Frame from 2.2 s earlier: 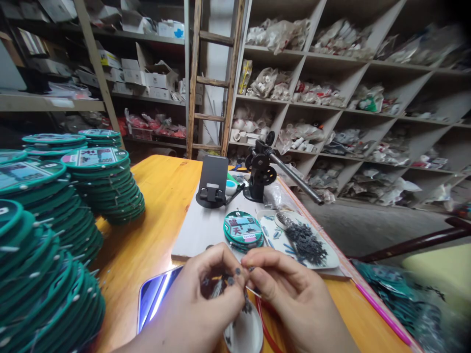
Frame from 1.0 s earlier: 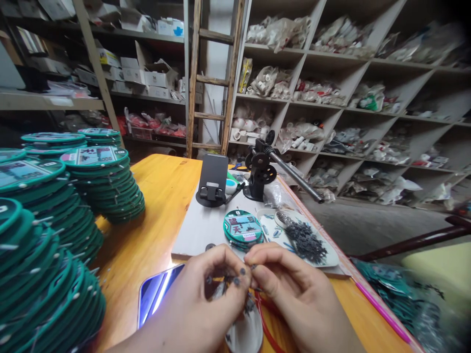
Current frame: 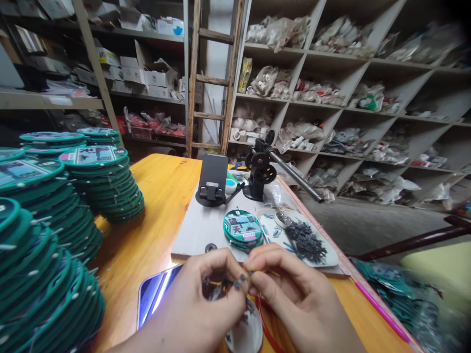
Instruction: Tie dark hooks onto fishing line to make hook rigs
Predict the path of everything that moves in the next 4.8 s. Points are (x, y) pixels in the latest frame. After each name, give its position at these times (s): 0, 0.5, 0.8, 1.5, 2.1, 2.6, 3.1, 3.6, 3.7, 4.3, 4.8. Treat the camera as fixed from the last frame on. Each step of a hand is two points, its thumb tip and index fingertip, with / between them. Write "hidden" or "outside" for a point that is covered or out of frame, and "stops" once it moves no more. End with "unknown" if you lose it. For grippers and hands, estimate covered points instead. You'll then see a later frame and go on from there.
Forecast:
bundle of fishing line rigs with small dark hooks: (234, 290) (233, 290) (234, 292) (234, 287) (234, 288) (234, 286) (217, 254) (219, 256) (221, 258) (236, 283) (228, 270)
left hand: (246, 294)/(247, 296) (246, 294)/(245, 300) (247, 295)/(243, 304) (255, 280)/(247, 295) (249, 286)/(245, 295) (254, 274)/(245, 293) (231, 239)/(231, 233) (233, 242)/(234, 237) (234, 244)/(236, 240) (257, 266)/(252, 266) (247, 255)/(246, 257)
right hand: (251, 271)/(250, 277) (251, 276)/(248, 282) (250, 274)/(244, 281) (252, 273)/(248, 280) (251, 272)/(248, 279) (251, 276)/(245, 277) (248, 314)/(241, 325) (247, 302)/(237, 314) (254, 283)/(245, 296) (261, 269)/(253, 282) (269, 261)/(265, 271)

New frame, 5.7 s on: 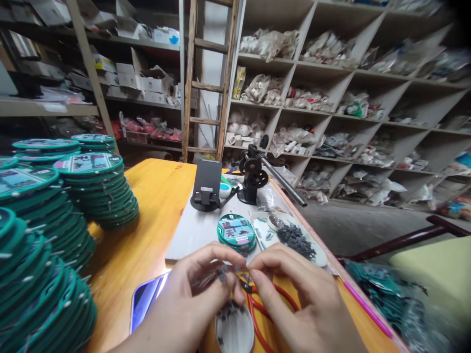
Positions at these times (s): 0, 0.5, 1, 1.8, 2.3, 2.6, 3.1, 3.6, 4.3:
bundle of fishing line rigs with small dark hooks: (224, 286) (232, 324) (233, 322) (228, 328) (228, 330) (225, 321) (222, 331) (225, 333) (224, 338)
left hand: (248, 273)/(247, 274) (229, 255)/(248, 282) (253, 270)/(242, 276) (248, 272)/(235, 280) (252, 274)/(242, 282) (245, 261)/(235, 276) (251, 266)/(235, 283) (252, 272)/(235, 290) (257, 275)/(231, 292)
right hand: (256, 271)/(252, 283) (259, 270)/(257, 284) (258, 274)/(253, 285) (254, 270)/(247, 278) (259, 281)/(235, 287) (261, 278)/(241, 287) (249, 270)/(250, 263) (242, 272)/(242, 268) (237, 271)/(238, 278)

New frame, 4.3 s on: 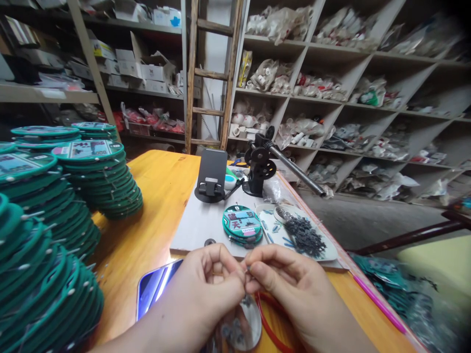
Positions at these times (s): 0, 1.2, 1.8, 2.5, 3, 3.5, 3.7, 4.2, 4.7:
left hand: (267, 268)/(239, 284) (246, 283)/(235, 280) (249, 280)/(234, 280) (247, 284)/(234, 283) (243, 288)/(236, 288) (244, 293)/(238, 295) (243, 292)/(238, 294) (241, 291)/(238, 294) (242, 283)/(238, 281)
right hand: (245, 264)/(245, 270) (243, 271)/(257, 261) (246, 264)/(261, 259) (249, 265)/(261, 262) (247, 268)/(261, 267) (245, 270)/(262, 271) (244, 272)/(261, 272) (245, 272)/(260, 273) (249, 266)/(263, 261)

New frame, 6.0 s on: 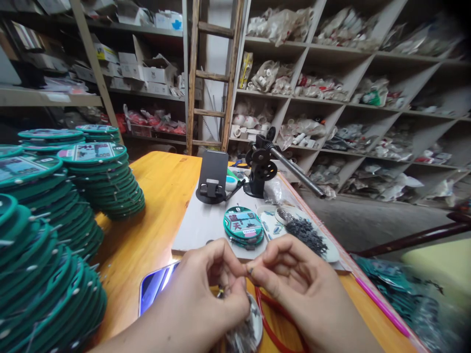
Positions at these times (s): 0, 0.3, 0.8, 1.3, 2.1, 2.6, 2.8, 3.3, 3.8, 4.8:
bundle of fishing line rigs with small dark hooks: (238, 331) (240, 332) (239, 332) (238, 329) (237, 330) (238, 331) (240, 328) (240, 330) (239, 330) (233, 290)
left hand: (244, 286)/(241, 282) (244, 288)/(239, 288) (242, 291)/(238, 293) (250, 285)/(245, 289) (243, 289)/(238, 300) (247, 286)/(241, 297) (250, 279)/(244, 293) (253, 281)/(243, 291) (251, 281)/(242, 292) (249, 246)/(237, 258)
right hand: (248, 265)/(263, 265) (246, 269)/(261, 269) (243, 280)/(257, 278) (250, 265)/(265, 265) (248, 273)/(262, 275) (249, 279)/(257, 274) (250, 274)/(253, 258) (253, 270)/(247, 275) (249, 273)/(243, 277) (229, 338)/(216, 346)

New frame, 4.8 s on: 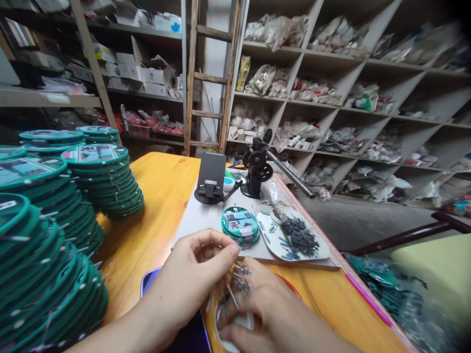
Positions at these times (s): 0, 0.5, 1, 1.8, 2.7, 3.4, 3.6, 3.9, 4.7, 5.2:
bundle of fishing line rigs with small dark hooks: (230, 284) (228, 319) (240, 325) (220, 315) (230, 323) stops
left hand: (246, 243)/(235, 255) (256, 266)/(244, 275) (259, 293)/(245, 282) (247, 250)/(245, 266) (252, 269)/(236, 281) (247, 271)/(235, 283) (245, 268)/(236, 281) (244, 268)/(236, 283) (244, 273)/(235, 285) (247, 266)/(240, 280)
right hand: (226, 331)/(215, 338) (263, 259)/(262, 263) (248, 276)/(250, 292) (254, 258)/(251, 255) (244, 259)/(244, 263) (242, 261)/(240, 266) (242, 261)/(239, 267) (243, 264)/(240, 266) (242, 265)/(241, 268) (241, 261)/(242, 261)

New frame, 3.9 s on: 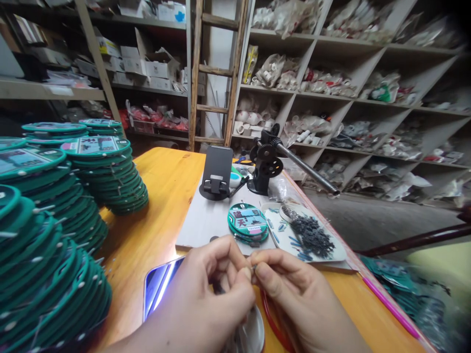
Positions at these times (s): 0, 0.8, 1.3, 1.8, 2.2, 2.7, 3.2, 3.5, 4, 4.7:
bundle of fishing line rigs with small dark hooks: (241, 333) (240, 336) (242, 333) (248, 334) (243, 320) (256, 316) (256, 320) (235, 323) (225, 326) (234, 328)
left hand: (254, 270)/(245, 286) (253, 275)/(244, 288) (257, 268)/(249, 283) (269, 283)/(262, 308) (277, 298)/(261, 317) unknown
right hand: (253, 266)/(249, 268) (252, 266)/(251, 269) (251, 262)/(251, 263) (262, 261)/(260, 263) (260, 276)/(258, 285) (259, 285)/(262, 290) (272, 252)/(272, 259) (264, 254)/(268, 257) (261, 261)/(266, 256) (254, 263)/(256, 264)

